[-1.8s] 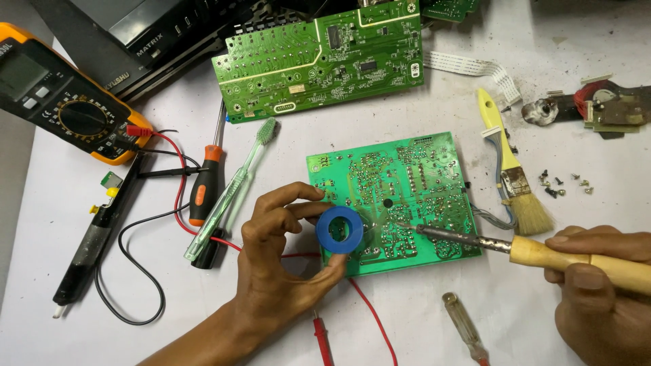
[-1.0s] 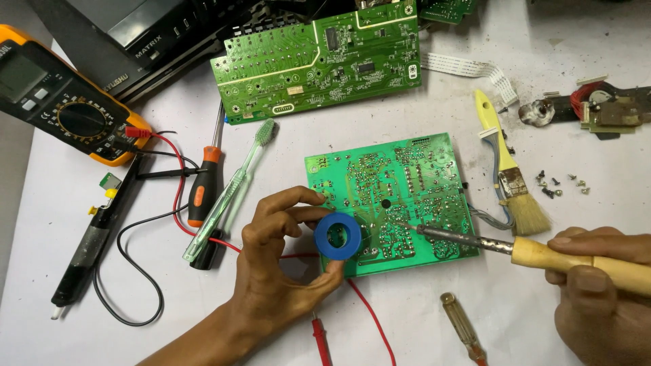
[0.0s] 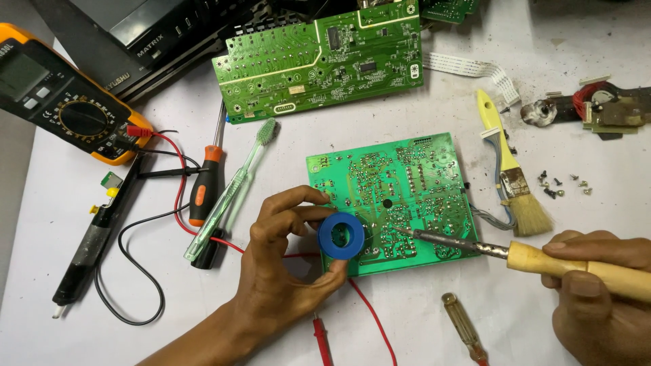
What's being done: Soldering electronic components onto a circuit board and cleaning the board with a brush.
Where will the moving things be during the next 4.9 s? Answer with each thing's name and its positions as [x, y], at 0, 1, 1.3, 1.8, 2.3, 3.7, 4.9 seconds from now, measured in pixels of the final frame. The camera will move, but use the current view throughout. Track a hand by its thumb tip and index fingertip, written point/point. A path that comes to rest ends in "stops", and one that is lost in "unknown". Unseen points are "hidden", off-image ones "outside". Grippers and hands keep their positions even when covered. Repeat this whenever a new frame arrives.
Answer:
soldering iron with wooden handle: [527, 258] [528, 256] [527, 253] [522, 250] [522, 250] [524, 251] [542, 249]
right hand: [583, 256]/[555, 257] [586, 270]/[561, 255] [585, 255]/[558, 254] [573, 256]/[556, 253] [572, 247]/[556, 251] [577, 260]/[556, 251] [610, 264]/[581, 242]

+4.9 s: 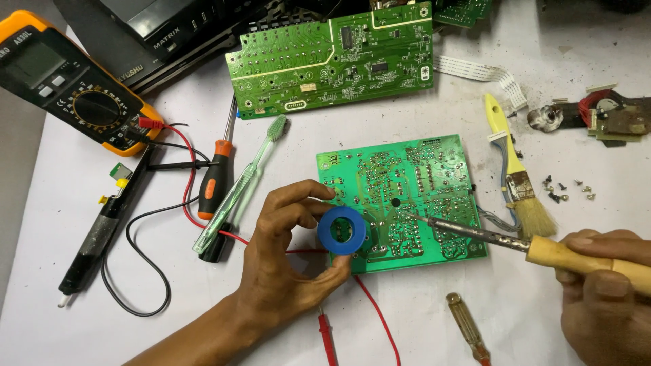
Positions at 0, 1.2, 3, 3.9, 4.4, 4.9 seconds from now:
blue solder wire spool: [342, 231] [382, 310] [330, 240] stops
soldering iron with wooden handle: [545, 252] [499, 269] [568, 262] [529, 254] stops
left hand: [345, 247]/[311, 223] [389, 323]/[371, 298] [330, 259]/[324, 215] [332, 260]/[322, 221] [335, 259]/[323, 210] [335, 259]/[320, 210]
right hand: [614, 269]/[584, 247] [495, 360]/[491, 330] [644, 281]/[607, 260] [579, 252]/[558, 248] stops

